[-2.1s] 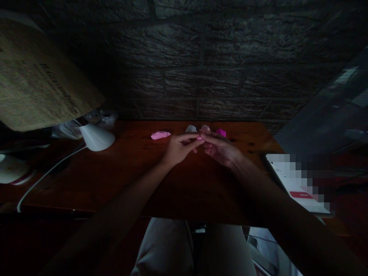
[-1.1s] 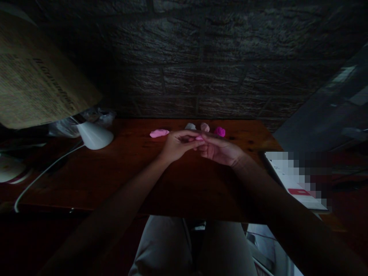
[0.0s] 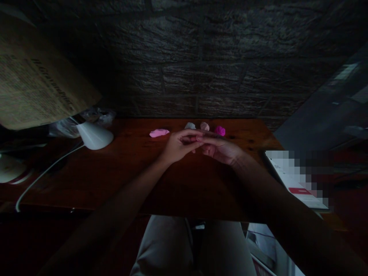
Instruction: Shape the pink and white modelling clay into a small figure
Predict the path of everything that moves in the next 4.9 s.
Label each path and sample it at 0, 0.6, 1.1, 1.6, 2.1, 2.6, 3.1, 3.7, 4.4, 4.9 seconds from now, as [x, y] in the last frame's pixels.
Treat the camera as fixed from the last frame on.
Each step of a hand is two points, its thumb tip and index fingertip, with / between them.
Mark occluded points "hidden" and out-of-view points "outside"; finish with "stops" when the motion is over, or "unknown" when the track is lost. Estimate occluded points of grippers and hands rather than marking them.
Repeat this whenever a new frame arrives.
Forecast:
left hand: [203, 143]/[203, 135] [205, 146]/[202, 138] [204, 144]/[200, 136] [205, 145]/[199, 138] [203, 143]/[200, 136] [205, 144]/[199, 136] [203, 142]/[200, 136] [203, 140]/[202, 130] [202, 140]/[201, 134] [199, 134]/[205, 132]
right hand: [196, 138]/[196, 134] [196, 137]/[194, 135] [198, 134]/[197, 134] [198, 132]/[199, 135] [198, 131]/[198, 135] [197, 132]/[198, 135] [197, 134]/[196, 134] [196, 134]/[196, 131] [198, 131]/[197, 131] [198, 131]/[197, 128]

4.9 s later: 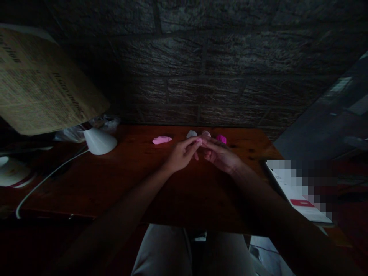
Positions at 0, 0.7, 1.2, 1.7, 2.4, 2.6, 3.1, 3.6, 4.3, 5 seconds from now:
left hand: [201, 143]/[207, 141] [202, 144]/[203, 142] [202, 143]/[205, 139] [202, 145]/[202, 140] [197, 134]/[195, 139] [198, 138]/[197, 136] [196, 138]/[198, 132] [197, 137]/[198, 134] [199, 140]/[199, 136] [198, 137]/[200, 138]

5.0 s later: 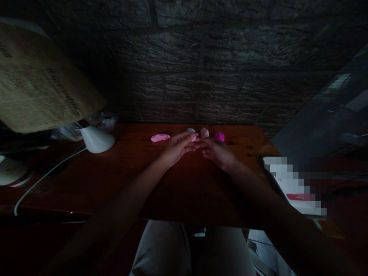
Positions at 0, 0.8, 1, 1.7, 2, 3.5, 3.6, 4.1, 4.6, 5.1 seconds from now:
left hand: [197, 136]/[198, 137] [197, 136]/[200, 138] [196, 135]/[199, 134] [198, 137]/[200, 138] [196, 135]/[198, 140] [203, 145]/[201, 135] [202, 144]/[201, 136] [200, 142]/[202, 136] [199, 139]/[201, 140] [201, 142]/[203, 139]
right hand: [198, 135]/[196, 141] [198, 137]/[197, 143] [198, 137]/[196, 139] [193, 147]/[191, 139] [194, 144]/[194, 137] [199, 137]/[196, 137] stops

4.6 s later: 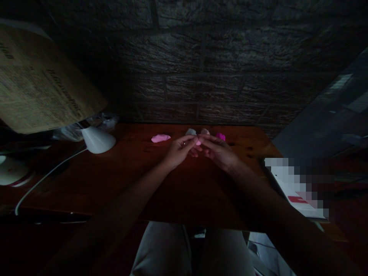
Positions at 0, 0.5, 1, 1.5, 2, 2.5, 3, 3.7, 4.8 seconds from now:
right hand: [199, 139]/[197, 136] [200, 137]/[198, 138] [200, 136]/[197, 140] [200, 134]/[199, 142] [199, 136]/[197, 141] [197, 138]/[197, 143] [199, 138]/[196, 140] [195, 146]/[191, 137] [200, 136]/[196, 142]

